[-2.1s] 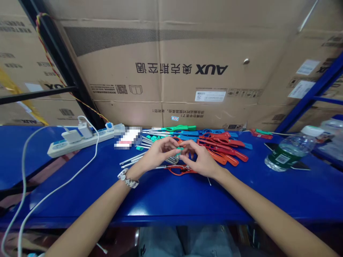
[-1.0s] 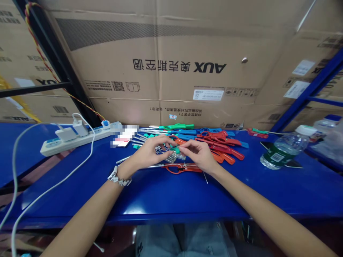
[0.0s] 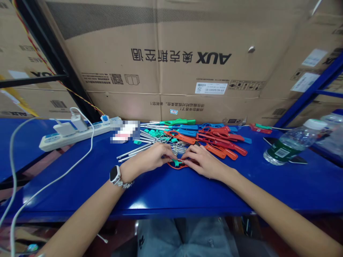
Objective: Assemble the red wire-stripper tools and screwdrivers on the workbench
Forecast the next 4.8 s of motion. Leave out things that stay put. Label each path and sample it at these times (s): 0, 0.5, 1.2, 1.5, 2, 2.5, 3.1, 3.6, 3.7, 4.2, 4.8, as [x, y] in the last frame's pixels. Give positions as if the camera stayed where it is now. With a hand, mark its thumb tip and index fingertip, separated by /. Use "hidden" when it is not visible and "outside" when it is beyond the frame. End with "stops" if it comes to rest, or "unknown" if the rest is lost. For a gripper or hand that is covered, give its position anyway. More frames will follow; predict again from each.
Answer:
red lighter body with metal tube: [174, 165] [174, 165] [175, 164] [175, 165] [175, 163] [176, 164] [177, 163] [179, 161] [179, 162] [180, 161] [182, 162]
red plastic handle cover: [183, 138] [183, 138] [183, 138] [183, 138] [183, 138] [183, 138] [183, 138] [184, 138] [184, 138] [184, 134] [191, 137]
left hand: [174, 160]/[179, 162] [174, 161]/[180, 163] [173, 162]/[174, 162] [173, 167]/[173, 169] [172, 166]/[172, 169] [173, 166]/[172, 169] [172, 164]/[170, 169] [182, 169]/[185, 160] [182, 168]/[185, 161] [187, 167]/[189, 158] [195, 165]/[199, 160]
right hand: [184, 162]/[181, 161] [183, 162]/[181, 162] [178, 163]/[178, 163] [179, 164]/[178, 164] [180, 160]/[181, 162] [180, 161]/[180, 161] [179, 173]/[177, 160] [188, 141]/[184, 138] [184, 138]/[183, 135] [184, 136]/[183, 134] [194, 141]/[190, 139]

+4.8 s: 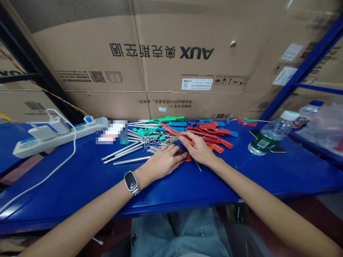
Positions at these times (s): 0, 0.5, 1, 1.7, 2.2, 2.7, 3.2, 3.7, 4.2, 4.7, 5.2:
red lighter body with metal tube: [166, 161] [167, 162] [158, 160] [162, 160] [162, 161] [162, 161] [162, 161] [163, 161] [161, 161] [161, 161] [158, 162]
red plastic handle cover: [177, 134] [180, 136] [171, 157] [174, 157] [174, 159] [174, 158] [174, 159] [174, 159] [173, 159] [173, 159] [164, 159]
left hand: [183, 161]/[187, 156] [179, 163]/[178, 154] [163, 168]/[161, 153] [171, 164]/[170, 156] [170, 164]/[168, 158] [169, 165]/[168, 158] [167, 166]/[166, 159] [168, 164]/[166, 159] [169, 166]/[166, 159] [167, 166]/[166, 158] [164, 167]/[154, 157]
right hand: [180, 138]/[177, 136] [184, 139]/[180, 138] [175, 160]/[172, 153] [175, 163]/[172, 155] [175, 163]/[174, 157] [175, 164]/[176, 158] [178, 162]/[176, 158] [179, 163]/[179, 158] [179, 163]/[181, 158] [181, 162]/[181, 158] [157, 163]/[162, 158]

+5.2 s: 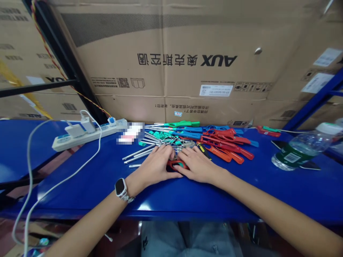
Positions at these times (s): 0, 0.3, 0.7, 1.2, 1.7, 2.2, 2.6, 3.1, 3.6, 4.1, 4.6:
red lighter body with metal tube: [174, 166] [172, 165] [172, 163] [171, 162] [171, 163] [180, 149] [171, 141] [163, 142] [169, 143] [166, 143] [167, 147]
red plastic handle cover: [181, 163] [179, 164] [180, 163] [181, 162] [181, 164] [191, 163] [173, 158] [150, 164] hidden hidden hidden
small green collar: hidden hidden hidden hidden hidden hidden hidden hidden [199, 132] [197, 124] [196, 128]
small black igniter with white wire: hidden hidden hidden hidden hidden hidden hidden hidden [201, 125] [206, 171] [206, 171]
left hand: [180, 172]/[171, 160] [168, 168]/[168, 161] [175, 165]/[173, 164] [171, 164]/[170, 162] [174, 165]/[172, 164] [171, 143]/[165, 142] [181, 124]/[176, 136] [176, 132]/[172, 141] [175, 140]/[172, 147] [170, 144]/[167, 148] [173, 147]/[168, 152]
right hand: [173, 166]/[178, 162] [176, 165]/[180, 163] [182, 164]/[183, 162] [187, 166]/[187, 164] [185, 168]/[187, 166] [183, 153]/[178, 158] [183, 140]/[178, 155] [176, 145]/[175, 143] [196, 127]/[190, 126] [193, 123]/[195, 125] [196, 126]/[196, 127]

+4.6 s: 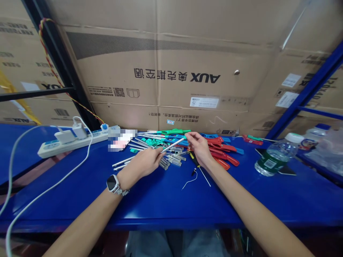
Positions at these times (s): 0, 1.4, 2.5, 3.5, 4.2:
red lighter body with metal tube: [159, 153] [161, 156] [167, 152] [178, 145] [165, 162]
red plastic handle cover: hidden hidden [166, 152] [171, 151] [172, 164]
small green collar: [186, 136] [188, 145] [171, 150] [187, 138] [157, 159]
left hand: [164, 153]/[160, 158] [167, 155]/[163, 160] [172, 159]/[173, 135] [175, 157]/[167, 161] [135, 153]/[141, 163]
right hand: [185, 134]/[186, 135] [182, 145]/[189, 146] [173, 146]/[175, 147] [171, 149]/[171, 149] [166, 169]/[163, 159]

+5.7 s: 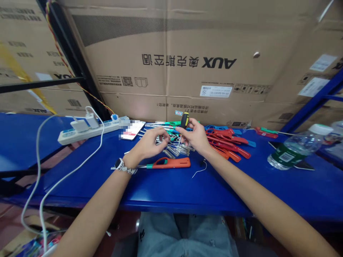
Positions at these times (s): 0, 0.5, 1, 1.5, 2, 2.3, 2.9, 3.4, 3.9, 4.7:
black and yellow screwdriver: [182, 128] [167, 139] [191, 132] [196, 131] [200, 131] [201, 136] [195, 141] [192, 139] stops
left hand: [170, 142]/[170, 143] [160, 135]/[160, 139] [173, 146]/[173, 142] [177, 145]/[176, 148] [186, 152]/[184, 150] [188, 168]/[181, 159] [184, 155]/[178, 152] [164, 164]/[168, 159] [160, 163]/[161, 167] unknown
right hand: [176, 127]/[181, 120] [164, 136]/[169, 134] [188, 126]/[193, 127] [193, 125]/[198, 127] [192, 125]/[199, 128] [191, 131]/[198, 132] [184, 136]/[191, 134] [182, 137]/[188, 135] stops

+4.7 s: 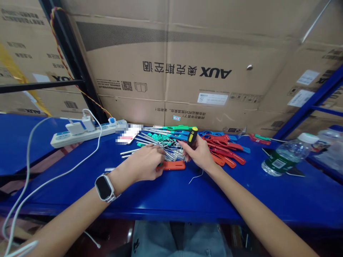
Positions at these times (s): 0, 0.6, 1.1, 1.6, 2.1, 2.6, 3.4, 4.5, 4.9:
right hand: [179, 143]/[185, 142] [177, 144]/[184, 148] [178, 148]/[185, 150] [181, 147]/[182, 148] [181, 146]/[182, 146] [180, 147]/[181, 144] [177, 149]/[184, 148] [180, 147]/[179, 143] [177, 149]/[183, 148]

